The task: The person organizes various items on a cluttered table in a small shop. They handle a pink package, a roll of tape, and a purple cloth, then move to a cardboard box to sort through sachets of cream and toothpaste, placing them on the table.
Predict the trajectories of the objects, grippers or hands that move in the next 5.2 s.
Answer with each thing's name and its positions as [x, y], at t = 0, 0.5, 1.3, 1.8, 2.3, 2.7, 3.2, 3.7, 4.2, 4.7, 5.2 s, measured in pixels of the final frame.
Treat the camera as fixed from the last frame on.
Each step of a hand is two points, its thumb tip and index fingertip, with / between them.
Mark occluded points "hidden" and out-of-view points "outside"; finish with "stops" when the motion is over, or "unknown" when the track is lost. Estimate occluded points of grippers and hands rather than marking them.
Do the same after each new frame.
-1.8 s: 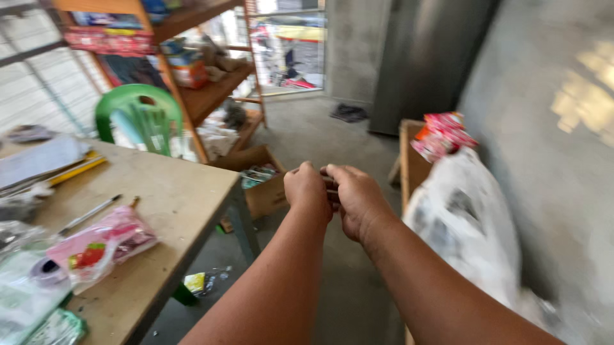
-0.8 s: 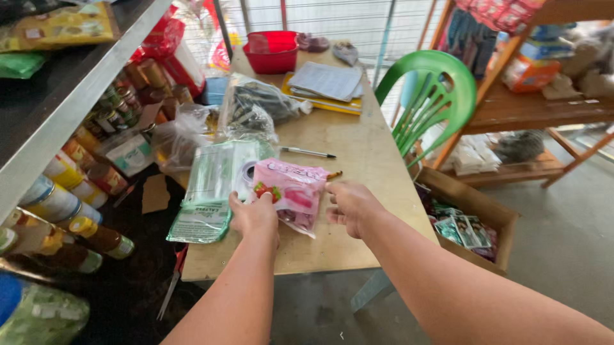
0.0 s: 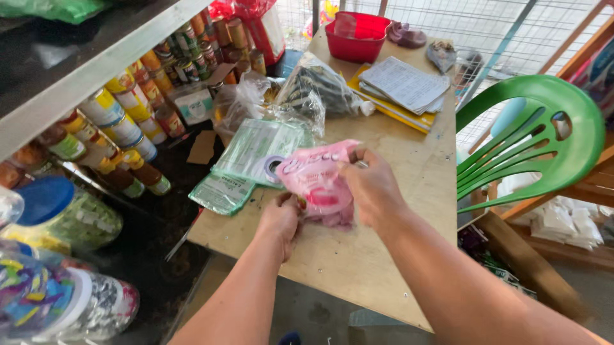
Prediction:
pink candy bag: [321, 182] [333, 177] [339, 181] [351, 179] [355, 179] [366, 184] [372, 186] [379, 188] [382, 187] stops
left hand: [297, 193]/[296, 192] [279, 198]/[274, 188] [314, 180]/[299, 156] [321, 185]/[303, 156] [334, 179]/[331, 161] [359, 155]/[357, 138] [362, 137]/[355, 136] [363, 149]/[352, 147] [372, 158]/[371, 154] [379, 162]/[376, 150] [371, 151]/[376, 148]
right hand: [337, 163]/[340, 157] [352, 155]/[355, 151] [333, 179]/[355, 148] [339, 179]/[348, 179] [358, 173]/[357, 172] [378, 154]/[375, 155] [376, 150]/[374, 154] [386, 148]/[383, 152] [395, 145]/[392, 147] stops

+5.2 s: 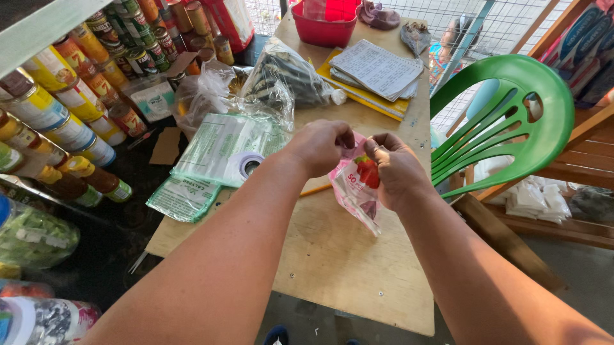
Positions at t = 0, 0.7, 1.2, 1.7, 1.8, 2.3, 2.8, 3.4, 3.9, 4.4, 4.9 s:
pink candy bag: [356, 182] [355, 182] [349, 174] [343, 183] [345, 183] [343, 179] [341, 165] [264, 169] stops
small pink wrapped candy: [284, 193] [284, 193] [284, 193] [281, 152] [311, 136] hidden hidden hidden hidden hidden hidden
left hand: [343, 146]/[349, 142] [343, 140]/[336, 123] [272, 183]/[260, 176] [288, 158]/[284, 152] [312, 145]/[308, 139] [322, 156]/[310, 152] [318, 130]/[318, 130] [344, 92]/[341, 94] [366, 100]/[358, 109] [359, 95]/[357, 100] [361, 100]/[358, 104]
right hand: [368, 141]/[367, 142] [369, 141]/[368, 144] [371, 138]/[372, 139] [362, 147]/[364, 146] [359, 145]/[357, 146] [350, 141]/[348, 144] [347, 116]/[343, 120] [377, 104]/[380, 110] [387, 77]/[394, 86] [398, 80]/[411, 89] [393, 79]/[401, 88]

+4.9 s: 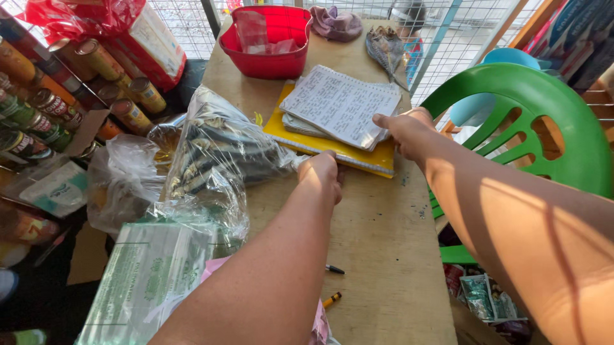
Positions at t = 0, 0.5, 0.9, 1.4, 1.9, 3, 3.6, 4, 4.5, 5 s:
pink candy bag: [213, 271] [213, 271] [213, 271] [213, 271] [213, 271] [213, 271] [213, 271] [213, 271] [271, 279] outside
stack of notebooks and papers: [338, 113] [339, 119] [349, 115] [344, 50] [274, 29] [269, 30] stops
purple cloth: [335, 24] [335, 24] [335, 24] [335, 24] [335, 24] [339, 67] [362, 142] [377, 268] outside outside
left hand: [335, 150]/[332, 152] [331, 112]/[339, 128] [357, 125]/[344, 123] [346, 77]/[322, 56] [279, 49]/[289, 59] [339, 123]/[323, 102] [367, 185]/[366, 173] [300, 267]/[295, 247] outside outside
right hand: [374, 116]/[385, 124] [385, 138]/[381, 142] [394, 142]/[393, 141] [398, 76]/[388, 70] [343, 75]/[338, 78] [338, 107]/[347, 106] [363, 168]/[366, 157] [373, 252]/[376, 242] [378, 344]/[377, 320] outside/[349, 342]

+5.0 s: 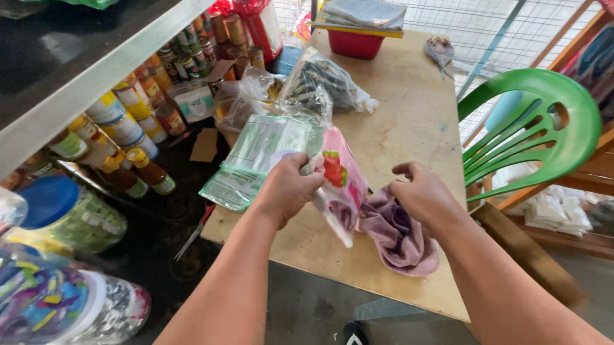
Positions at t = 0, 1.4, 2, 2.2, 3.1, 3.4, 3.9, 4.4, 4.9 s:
pink candy bag: [338, 184] [315, 194] stops
purple cloth: [399, 235] [377, 242] stops
roll of lavender tape: hidden [305, 158] [301, 157] [301, 156] [331, 146] [344, 144] stops
large green pack of plastic bags: [269, 149] [266, 135] [221, 124] [227, 129] [236, 138] [238, 142] [232, 143] [203, 176] [219, 199]
green plastic pack with white label: hidden hidden [272, 136] [272, 136] [272, 136] [272, 136] [272, 136] [266, 133] [254, 133]
clear plastic wrapper: [307, 107] [307, 107] [307, 107] [307, 107] [307, 107] [303, 107] [368, 80] [364, 97] [364, 97]
left hand: [321, 175]/[319, 171] [234, 152]/[223, 148] [190, 159]/[180, 162] [194, 163]/[184, 166] [204, 169]/[195, 173] [201, 175]/[189, 174] [186, 176]/[172, 173] [147, 186]/[161, 179] [188, 206]/[178, 193]
right hand: [389, 186]/[397, 170] [315, 173]/[309, 151] [310, 170]/[309, 150] [310, 170]/[310, 155] [343, 155]/[350, 154] [322, 131]/[329, 121] [368, 96]/[372, 95] [276, 158]/[283, 144] [293, 132]/[288, 123]

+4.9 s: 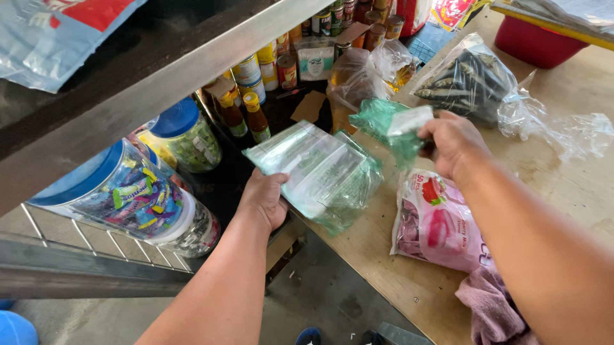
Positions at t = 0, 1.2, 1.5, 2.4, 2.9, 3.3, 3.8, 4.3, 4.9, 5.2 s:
purple cloth: [492, 309] [492, 309] [492, 309] [492, 309] [492, 309] [513, 304] [593, 261] [376, 139] [383, 157] [370, 164]
large green pack of plastic bags: [312, 172] [309, 175] [297, 152] [309, 147] [311, 173] [341, 142] [332, 131] [297, 140] [303, 128] [303, 131]
small green labeled plastic pack: hidden [394, 107] [345, 175] [345, 162] hidden hidden hidden hidden hidden hidden
green plastic pack with white label: [401, 127] [321, 198] [353, 226] [362, 200] hidden hidden hidden hidden hidden hidden
crumpled green plastic bag: hidden hidden [408, 114] [359, 107] [314, 146] [340, 123] [325, 118] [281, 129] [289, 114] [291, 116]
left hand: [288, 172]/[280, 155] [295, 166]/[290, 155] [308, 149]/[313, 147] [307, 141]/[304, 147] [297, 153]/[301, 149] [319, 137]/[324, 125] [307, 134]/[313, 122] [265, 146]/[269, 138] [271, 133]/[278, 122] [271, 134]/[278, 125]
right hand: [420, 131]/[417, 119] [421, 98]/[427, 83] [344, 141]/[341, 127] [377, 135]/[377, 131] [433, 152]/[443, 153] [497, 247]/[524, 219] [588, 251]/[594, 237] [388, 125]/[384, 117] [354, 168]/[368, 144] [342, 177]/[346, 167]

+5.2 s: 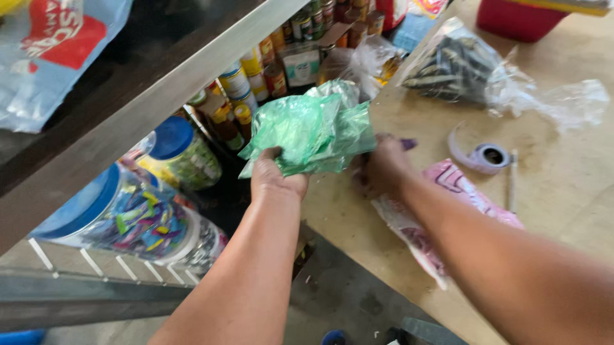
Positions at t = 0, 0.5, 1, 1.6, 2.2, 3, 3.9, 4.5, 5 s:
pink candy bag: [441, 216] [441, 216] [441, 216] [441, 216] [441, 216] [441, 216] [441, 216] [498, 231] [488, 216]
purple cloth: [379, 165] [381, 162] [377, 169] [400, 191] [477, 197] [435, 151] [376, 189] [364, 180] [364, 180]
large green pack of plastic bags: [309, 139] [312, 139] [313, 140] [356, 119] [404, 133] [428, 130] stops
crumpled green plastic bag: [296, 127] [296, 128] [298, 129] [352, 105] [410, 126] [430, 125] stops
orange pencil: hidden hidden hidden [581, 265] [581, 265] [581, 265] [581, 265] [581, 265] [553, 264]
left hand: [278, 146]/[284, 136] [279, 147]/[286, 137] [279, 147]/[287, 142] [330, 117]/[332, 112] [402, 134]/[401, 141] [432, 129]/[448, 143] [382, 164]/[372, 168] [455, 218]/[447, 188] [458, 228]/[431, 192]
right hand: [352, 180]/[354, 170] [369, 167]/[373, 158] [360, 152]/[351, 138] [401, 176]/[396, 160] [486, 187]/[477, 169] [444, 136]/[445, 110] [417, 151]/[416, 156] [515, 189]/[521, 183] [565, 266]/[567, 232]

